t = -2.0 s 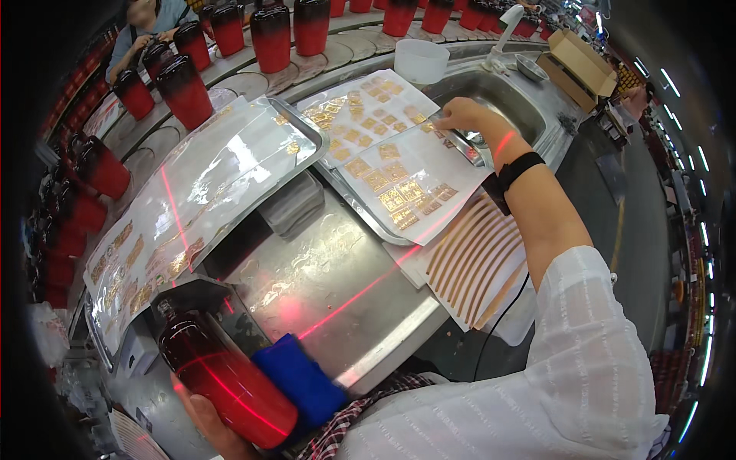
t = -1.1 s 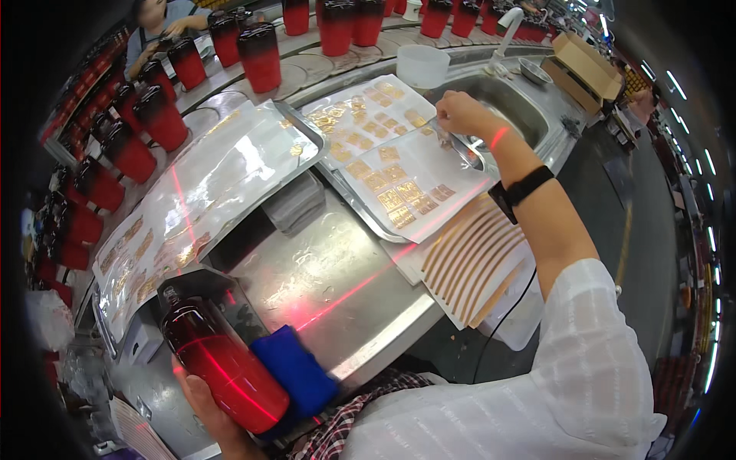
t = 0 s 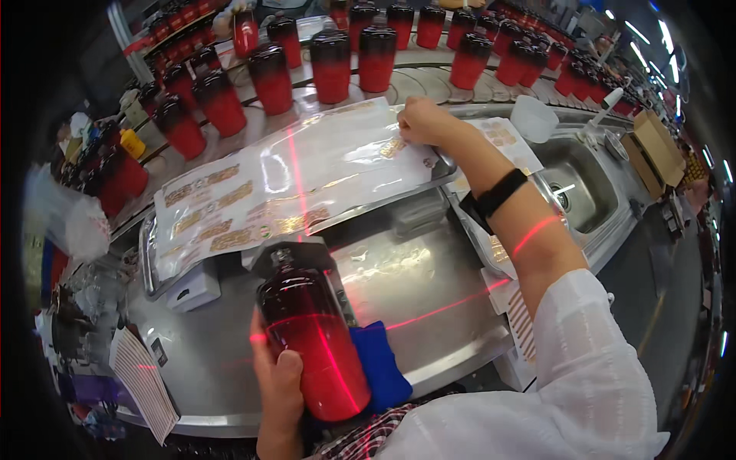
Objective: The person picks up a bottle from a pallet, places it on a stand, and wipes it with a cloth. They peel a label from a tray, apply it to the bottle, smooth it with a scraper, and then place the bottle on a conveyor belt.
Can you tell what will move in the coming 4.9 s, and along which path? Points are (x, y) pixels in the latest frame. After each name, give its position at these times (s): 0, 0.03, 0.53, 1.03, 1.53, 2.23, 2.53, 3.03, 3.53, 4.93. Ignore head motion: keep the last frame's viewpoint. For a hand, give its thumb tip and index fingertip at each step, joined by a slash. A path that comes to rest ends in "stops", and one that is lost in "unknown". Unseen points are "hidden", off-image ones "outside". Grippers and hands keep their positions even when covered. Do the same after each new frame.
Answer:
clear label with gold characters: (393, 146) (393, 145) (327, 313) (308, 353) (309, 324) (310, 324) (310, 323) (304, 330) (427, 180) (312, 328)
left hand: (286, 349)/(267, 298) (288, 347)/(267, 297) (272, 324)/(274, 282) (264, 332)/(266, 286) (300, 342)/(269, 290) (310, 340)/(269, 291) (301, 339)/(268, 290) (291, 322)/(290, 317) (275, 334)/(247, 288) (295, 346)/(270, 291)
right hand: (403, 129)/(408, 125) (400, 129)/(405, 125) (357, 276)/(369, 260) (325, 347)/(336, 325) (301, 292)/(307, 275) (291, 294)/(301, 277) (292, 292)/(301, 274) (305, 292)/(309, 274) (444, 132)/(449, 126) (304, 292)/(311, 280)

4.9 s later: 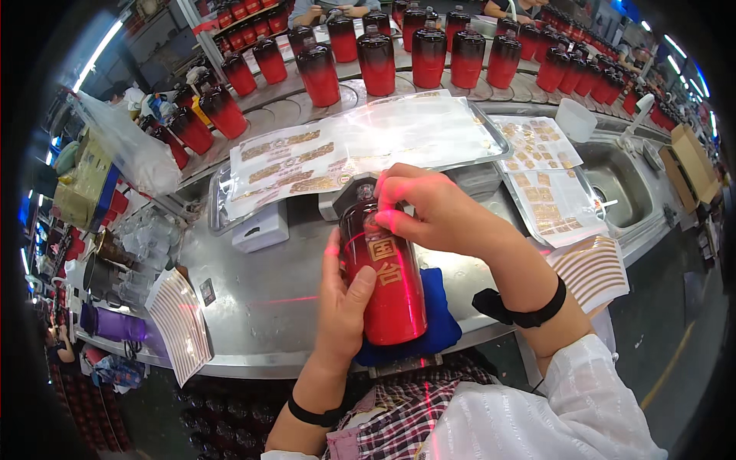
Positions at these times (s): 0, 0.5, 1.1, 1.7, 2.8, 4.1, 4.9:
left hand: (369, 265)/(346, 227) (362, 258)/(347, 227) (372, 261)/(345, 225) (380, 265)/(344, 226) (346, 231)/(330, 206) (359, 220)/(353, 201) (361, 218)/(357, 201)
right hand: (383, 221)/(391, 212) (383, 215)/(391, 208) (380, 213)/(390, 205) (378, 215)/(393, 206) (403, 252)/(391, 212) (396, 257)/(387, 215) (403, 254)/(392, 209)

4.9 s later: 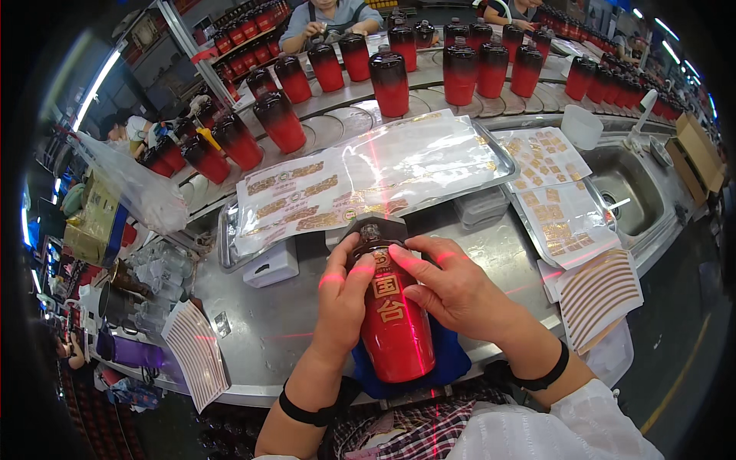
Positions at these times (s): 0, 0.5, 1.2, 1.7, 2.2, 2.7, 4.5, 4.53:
dark green scraper: hidden (444, 266) (439, 269) (431, 255) (436, 263) (442, 271) hidden hidden
right hand: (409, 292)/(395, 249) (428, 246)/(427, 234) (421, 256)/(416, 247) (416, 238)/(411, 222) (435, 278)/(389, 253) (434, 261)/(416, 237) (430, 273)/(393, 247) (432, 272)/(394, 246)

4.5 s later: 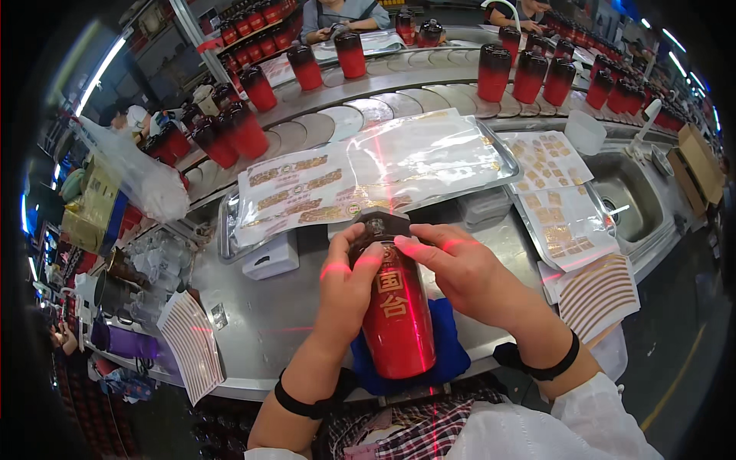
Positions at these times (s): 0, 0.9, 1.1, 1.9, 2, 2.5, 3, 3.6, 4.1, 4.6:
red and black bottle: (394, 306) (395, 306) (394, 306) (374, 306) (374, 305) (337, 329) (372, 320) (395, 303) stops
clear label with gold characters: (391, 283) (391, 286) (390, 292) (606, 179) (607, 187) hidden hidden (496, 226) (393, 271) (392, 291)
dark green scraper: hidden (429, 266) (440, 242) hidden hidden hidden hidden hidden hidden hidden
left hand: (373, 246)/(367, 228) (369, 259)/(371, 240) (366, 269)/(368, 260) (349, 299)/(337, 260) (351, 304)/(340, 262) (307, 333)/(300, 304) (348, 324)/(323, 282) (365, 290)/(360, 251) (395, 289)/(346, 247) (366, 297)/(341, 256)
right hand: (435, 268)/(400, 241) (417, 251)/(400, 230) (437, 256)/(411, 226) (610, 168)/(611, 171) (615, 178)/(617, 181) (612, 228)/(613, 222) (599, 204)/(598, 201) (518, 214)/(525, 206) (401, 253)/(404, 242) (401, 268)/(406, 261)

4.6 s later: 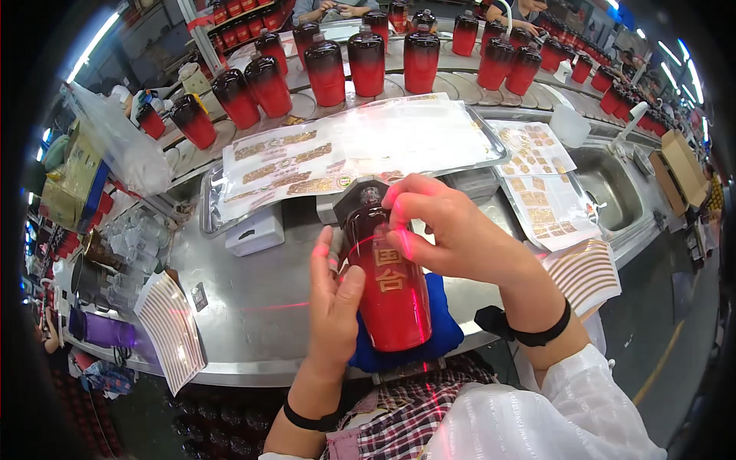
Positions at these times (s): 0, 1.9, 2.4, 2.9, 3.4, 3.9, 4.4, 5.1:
dark green scraper: hidden hidden hidden hidden hidden hidden (440, 233) (432, 193)
left hand: (361, 267)/(332, 228) (384, 271)/(342, 228) (384, 272)/(343, 228) (362, 224)/(352, 206) (363, 224)/(356, 209) (366, 224)/(357, 209) (361, 226)/(358, 208) (363, 226)/(368, 208)
right hand: (399, 237)/(404, 229) (387, 225)/(395, 216) (387, 223)/(392, 210) (403, 260)/(392, 224) (401, 256)/(391, 220) (402, 258)/(389, 219) (429, 213)/(427, 201) (429, 197)/(414, 180)

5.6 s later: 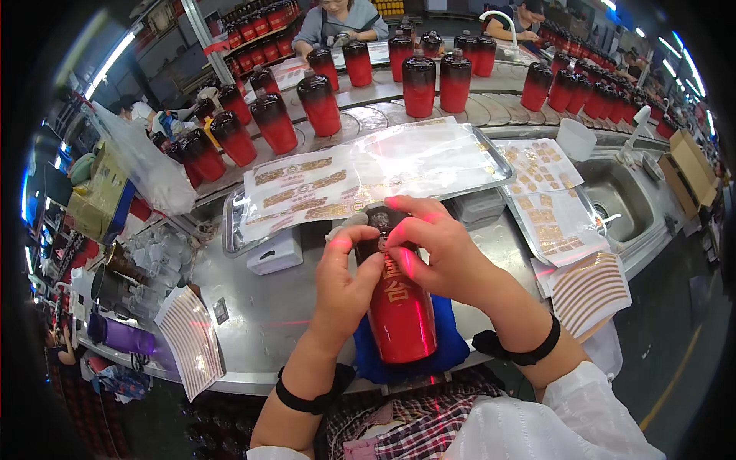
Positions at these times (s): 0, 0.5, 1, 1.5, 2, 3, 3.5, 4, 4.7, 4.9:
clear label with gold characters: (393, 275) (392, 273) (394, 276) (392, 274) (423, 236) (523, 175) (463, 189) (395, 273) stops
dark green scraper: (439, 223) (442, 231) (444, 239) (450, 246) (473, 205) (497, 180) (507, 168) (424, 245) stops
left hand: (374, 256)/(371, 233) (373, 252)/(366, 229) (383, 256)/(378, 257) (378, 262)/(375, 266) (383, 276)/(366, 250) (381, 289)/(357, 251) (365, 271)/(372, 241) (390, 286)/(355, 249) (385, 292)/(357, 251) (388, 292)/(357, 253)
right hand: (397, 253)/(397, 243) (394, 247)/(391, 235) (415, 251)/(416, 237) (418, 261)/(418, 250) (436, 217)/(444, 207) (520, 161)/(523, 160) (480, 181)/(485, 176) (395, 252)/(403, 245) stops

